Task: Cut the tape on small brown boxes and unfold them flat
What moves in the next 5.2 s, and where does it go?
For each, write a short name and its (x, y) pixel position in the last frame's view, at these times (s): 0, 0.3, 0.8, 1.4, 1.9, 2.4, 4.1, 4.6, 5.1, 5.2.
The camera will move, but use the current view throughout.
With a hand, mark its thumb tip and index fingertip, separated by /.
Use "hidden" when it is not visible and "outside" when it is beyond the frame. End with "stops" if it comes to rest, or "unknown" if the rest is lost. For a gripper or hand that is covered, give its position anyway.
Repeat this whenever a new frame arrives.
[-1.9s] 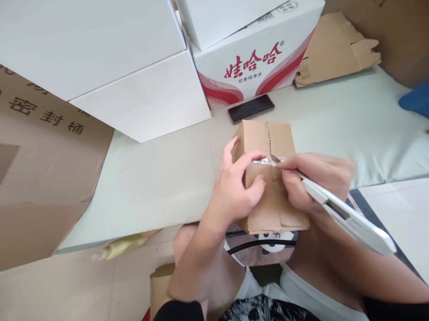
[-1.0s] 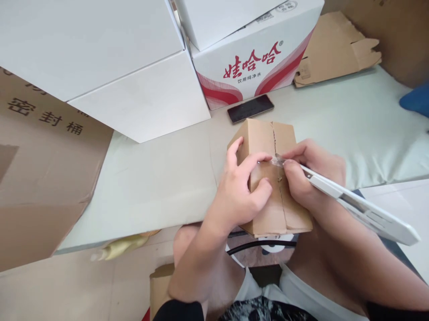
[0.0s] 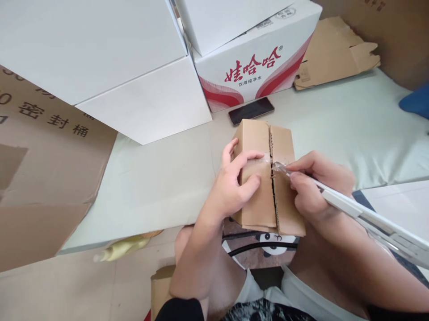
small brown cardboard box: (268, 177) (246, 178) (230, 179) (243, 220) (243, 238) (271, 226) hidden (270, 144) (270, 139) (269, 131)
white utility knife: (362, 216) (327, 169) (274, 153) stops
left hand: (255, 177)/(262, 158) (231, 176)/(243, 160) (229, 186)/(213, 144) (205, 188)/(214, 166) (221, 193)/(235, 179) (228, 182)/(235, 171) unknown
right hand: (292, 174)/(288, 178) (297, 144)/(297, 138) (278, 149)/(275, 133) (305, 152)/(276, 155) (281, 202)/(251, 207) (314, 150)/(316, 174) unknown

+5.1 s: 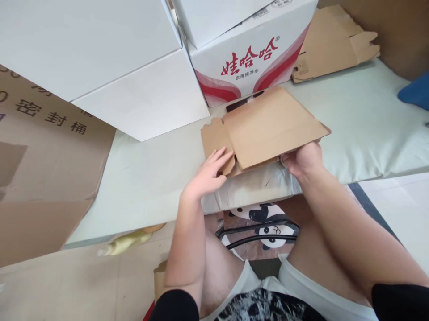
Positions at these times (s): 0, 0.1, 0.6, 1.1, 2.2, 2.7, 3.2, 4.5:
small brown cardboard box: (265, 132) (264, 124) (230, 143) (404, 57) (333, 35) stops
small brown cardboard box: hidden hidden hidden hidden (83, 107) (83, 107) (58, 116) (196, 166)
left hand: (224, 178)/(233, 153) (224, 178)/(234, 157) (200, 148)/(173, 138) (187, 147)/(172, 135) (167, 156)/(164, 147) (112, 183)/(111, 184) (87, 189)/(90, 194) (170, 130)/(165, 127)

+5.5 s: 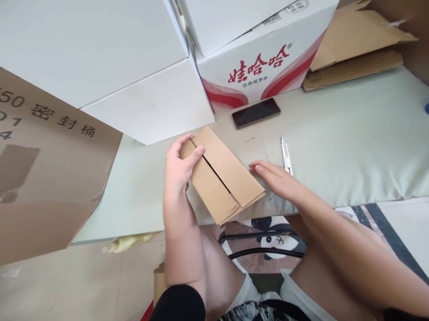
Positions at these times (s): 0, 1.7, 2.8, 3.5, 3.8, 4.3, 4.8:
small brown cardboard box: (220, 175) (223, 159) (239, 163) (248, 160) (245, 161) (246, 163) (224, 162)
white utility knife: (286, 156) (286, 156) (302, 119) (335, 195) (319, 198) (336, 219) (305, 161)
left hand: (205, 146)/(192, 136) (197, 150)/(217, 159) (232, 172)/(234, 157) (241, 173)/(244, 161) (240, 172)/(245, 162) (237, 175)/(246, 165) (209, 173)/(219, 163)
right hand: (252, 166)/(243, 168) (246, 184)/(233, 169) (296, 137)/(305, 115) (275, 167)/(266, 167) (267, 169)/(263, 169) (272, 180)/(267, 188) (287, 146)/(285, 135)

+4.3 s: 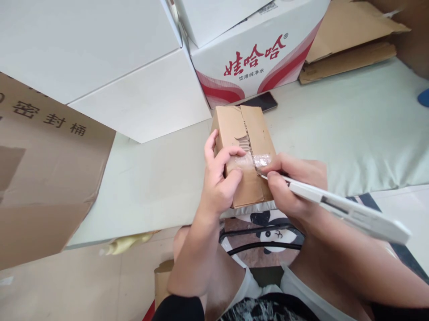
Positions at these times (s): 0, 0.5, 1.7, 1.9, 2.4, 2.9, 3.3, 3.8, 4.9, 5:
small brown cardboard box: (245, 156) (222, 156) (246, 223) (261, 209) (262, 186) (258, 179) (230, 161) (236, 163) (247, 136) (248, 134)
white utility knife: (339, 207) (303, 153) hidden hidden hidden hidden hidden hidden (285, 169) (285, 169)
left hand: (236, 169)/(244, 159) (207, 168)/(217, 157) (211, 170)/(210, 168) (212, 172)/(208, 166) (190, 170)/(208, 162) unknown
right hand: (272, 171)/(267, 180) (285, 138)/(283, 127) (340, 194)/(288, 187) (343, 154)/(320, 155) (320, 135)/(317, 141) (323, 129)/(322, 134) (302, 128)/(294, 124) (269, 147)/(276, 129) unknown

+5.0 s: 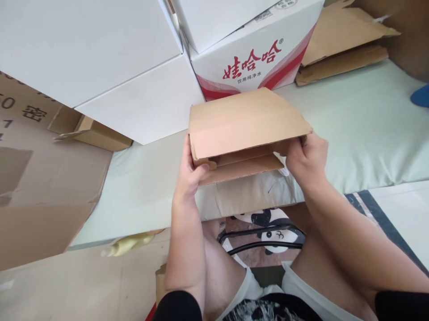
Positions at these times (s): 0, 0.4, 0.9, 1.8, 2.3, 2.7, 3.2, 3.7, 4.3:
small brown cardboard box: (247, 134) (235, 132) (238, 135) (214, 121) (213, 118) (216, 113) (215, 114) (249, 110) (241, 112)
right hand: (290, 136)/(278, 134) (275, 141)/(268, 128) (281, 151)/(272, 125) (268, 144)/(275, 121) (280, 131)/(281, 135) (275, 131)/(274, 135) (282, 128)/(289, 127) (282, 137)/(279, 130) (303, 121)/(310, 124)

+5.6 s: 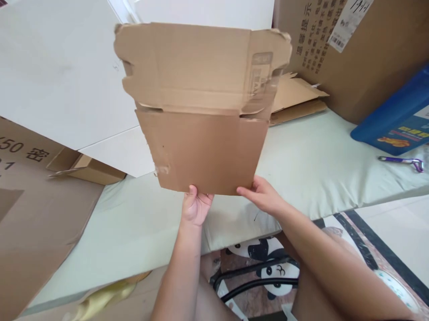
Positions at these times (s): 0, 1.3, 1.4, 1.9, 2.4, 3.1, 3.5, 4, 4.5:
small brown cardboard box: (204, 109) (347, 56) (344, 44) (283, 103) stops
small brown cardboard box: (88, 168) (88, 168) (88, 168) (88, 168) (88, 168) (109, 222) (177, 249) (186, 248) (199, 226)
left hand: (191, 181)/(194, 172) (214, 181)/(215, 182) (214, 181)/(215, 183) (184, 192)/(191, 192) (108, 224)/(117, 227) outside (140, 212)/(139, 198) (155, 208)/(154, 190) (163, 196)/(161, 188)
right hand: (238, 186)/(233, 177) (338, 104)/(349, 99) (327, 92)/(332, 89) (290, 184)/(294, 185) (111, 201)/(112, 199) (119, 249)/(117, 256) (220, 304)/outside outside/(209, 282) (219, 245)/(208, 242)

